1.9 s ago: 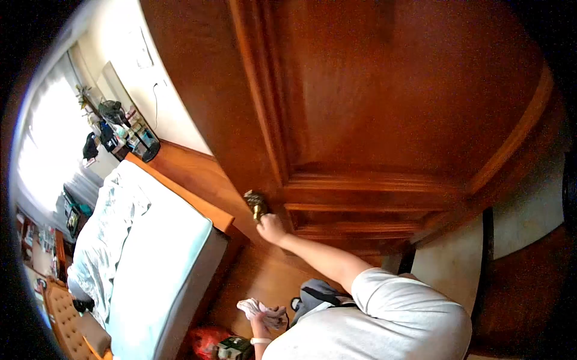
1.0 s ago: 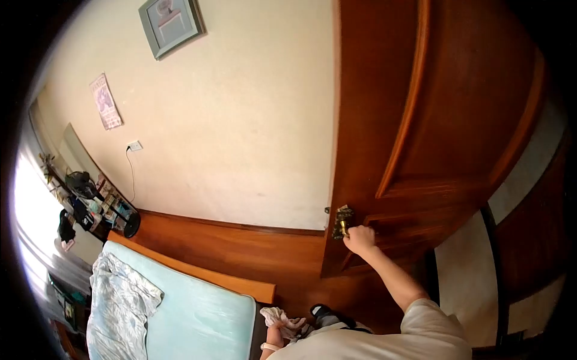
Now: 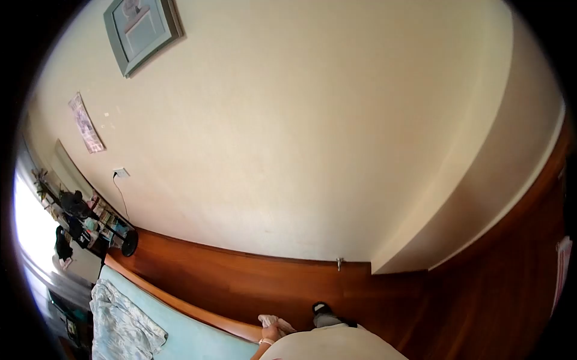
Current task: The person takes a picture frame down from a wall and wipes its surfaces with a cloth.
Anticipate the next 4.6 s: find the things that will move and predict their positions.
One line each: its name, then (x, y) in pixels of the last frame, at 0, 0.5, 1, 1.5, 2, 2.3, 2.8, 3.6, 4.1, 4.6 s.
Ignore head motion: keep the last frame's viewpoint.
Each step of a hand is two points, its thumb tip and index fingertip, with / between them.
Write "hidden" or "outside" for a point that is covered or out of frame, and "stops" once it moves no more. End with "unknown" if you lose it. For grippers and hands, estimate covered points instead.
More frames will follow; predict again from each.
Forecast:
pale green picture frame: (142, 27) (142, 27) (142, 27) (142, 27) (142, 33) (147, 29) (138, 18) (156, 181) (175, 194) (198, 205)
pinkish-grey cloth: (278, 325) (305, 231) (250, 236) (234, 235) (257, 244) (272, 251) (285, 259) (255, 250) (240, 219) (242, 200)
left hand: (276, 321)/(276, 321) (298, 253)/(292, 236) (227, 251)/(229, 239) (135, 109)/(155, 99) (121, 63)/(131, 56) (127, 62)/(132, 52) (121, 53)/(127, 41) (154, 226)/(161, 214) (171, 241)/(177, 227) (197, 261)/(209, 246)
right hand: (383, 349)/(384, 349) (314, 263)/(307, 259) (240, 241)/(244, 230) (224, 236)/(228, 228) (244, 240)/(249, 230) (258, 244)/(264, 235) (275, 247)/(280, 248) (244, 246)/(250, 243) (227, 229)/(219, 210) (230, 184)/(235, 176)

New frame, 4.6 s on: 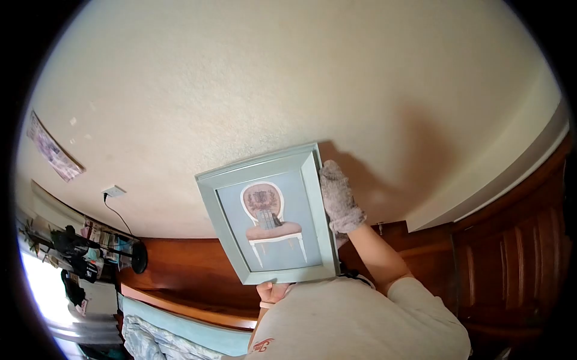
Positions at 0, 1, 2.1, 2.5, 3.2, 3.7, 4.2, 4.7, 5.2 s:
pale green picture frame: (267, 220) (260, 250) (245, 270) (231, 265) (233, 266) (237, 261) (248, 257) (289, 258) (296, 250)
pinkish-grey cloth: (340, 200) (336, 240) (319, 270) (301, 235) (298, 252) (330, 239) (358, 243) (378, 224) (368, 194)
left hand: (269, 286)/(276, 261) (252, 243)/(213, 204) (243, 256)/(213, 235) (228, 271)/(190, 257) (237, 271)/(206, 255) (198, 273)/(185, 261) (159, 277)/(151, 260) (195, 269)/(190, 253) (215, 247)/(224, 237)
right hand: (314, 180)/(315, 166) (304, 228)/(304, 212) (290, 269)/(279, 251) (267, 236)/(260, 235) (266, 253)/(257, 245) (293, 239)/(292, 239) (337, 236)/(333, 233) (348, 234)/(345, 229) (323, 174)/(328, 188)

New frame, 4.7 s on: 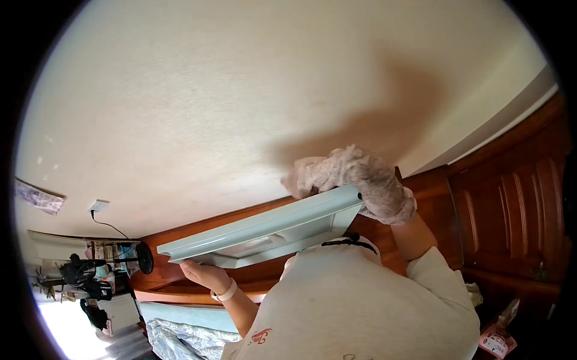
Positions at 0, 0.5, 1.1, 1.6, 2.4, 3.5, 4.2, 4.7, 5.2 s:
pale green picture frame: (266, 234) (275, 221) (283, 222) (279, 221) (283, 220) (293, 228) (283, 237) stops
pinkish-grey cloth: (362, 178) (345, 143) (349, 140) (316, 148) (318, 156) (365, 184) (339, 187) (325, 200) (351, 231)
left hand: (179, 263)/(173, 247) (194, 234)/(203, 220) (258, 177)/(236, 194) (262, 181)/(238, 191) (268, 193)/(237, 195) (248, 220)/(223, 219) (245, 227)/(222, 229) (236, 225)/(223, 227) (239, 221)/(231, 222)
right hand: (328, 196)/(324, 189) (286, 129)/(296, 145) (313, 158)/(307, 154) (298, 176)/(290, 166) (290, 173)/(283, 168) (342, 173)/(330, 175) (304, 188)/(299, 180) (294, 197)/(287, 183) (324, 222)/(322, 224)

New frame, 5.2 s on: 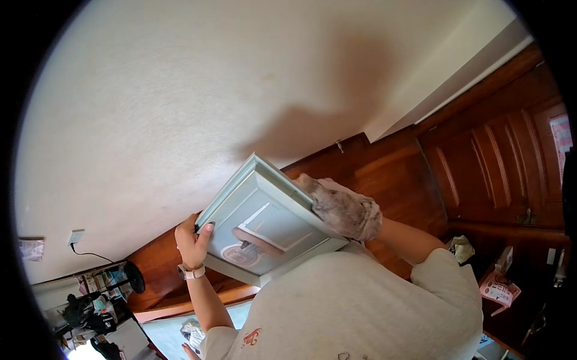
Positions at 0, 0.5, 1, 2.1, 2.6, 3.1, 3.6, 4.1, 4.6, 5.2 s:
pale green picture frame: (263, 229) (264, 218) (264, 215) (261, 218) (258, 223) (256, 224) (261, 233) (258, 239) (254, 236) (301, 210)
pinkish-grey cloth: (343, 209) (321, 166) (340, 177) (351, 199) (296, 160) (343, 209) (312, 165) (318, 188) (357, 244) (416, 212)
left hand: (211, 221)/(203, 223) (215, 203)/(197, 216) (212, 203)/(193, 220) (209, 212)/(193, 229) (212, 216)/(188, 231) (210, 220)/(188, 237) (209, 235)/(184, 244) (206, 234)/(187, 244) (201, 224)/(196, 236) (247, 192)/(248, 202)
right hand: (311, 204)/(308, 206) (283, 164)/(291, 152) (305, 175)/(298, 165) (323, 199)/(319, 192) (264, 160)/(261, 149) (318, 199)/(310, 182) (266, 161)/(264, 155) (275, 179)/(270, 183) (335, 236)/(329, 232) (410, 199)/(402, 200)

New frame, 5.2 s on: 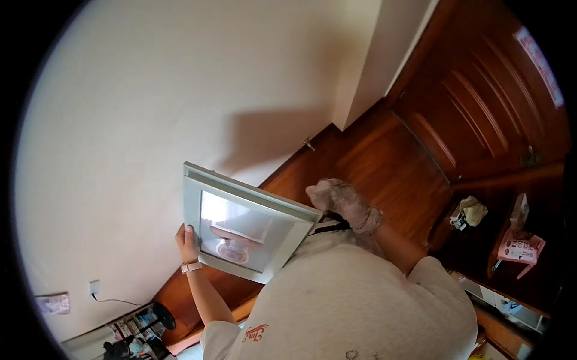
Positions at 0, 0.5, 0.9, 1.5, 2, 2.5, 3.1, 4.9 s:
pale green picture frame: (242, 227) (303, 154) (389, 132) (480, 261) (479, 305) (477, 293) (473, 306) (462, 241)
pinkish-grey cloth: (343, 203) (409, 161) (486, 149) (511, 280) (487, 320) (455, 341) (491, 319) (458, 286)
left hand: (188, 224)/(196, 231) (260, 127)/(264, 143) (350, 101)/(356, 106) (461, 225)/(460, 234) (492, 273)/(498, 258) (516, 265)/(504, 260) (508, 289)/(499, 282) (490, 197)/(474, 198)
right hand: (330, 193)/(323, 195) (389, 138)/(385, 135) (472, 118)/(469, 118) (521, 263)/(521, 258) (496, 308)/(499, 303) (465, 326)/(471, 321) (500, 308)/(502, 305) (465, 277)/(462, 273)

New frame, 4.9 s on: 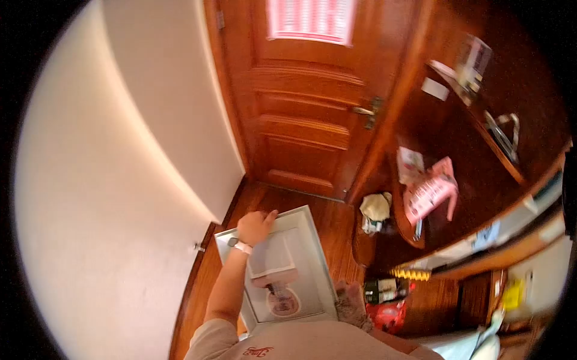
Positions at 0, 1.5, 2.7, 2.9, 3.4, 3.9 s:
pale green picture frame: (276, 272) (185, 273) outside outside hidden hidden
pinkish-grey cloth: (352, 304) (196, 216) (129, 351) outside outside hidden
left hand: (276, 212)/(266, 225) (147, 283)/(160, 290) outside unknown
right hand: (356, 290)/(346, 290) (189, 223)/(191, 222) outside outside outside unknown

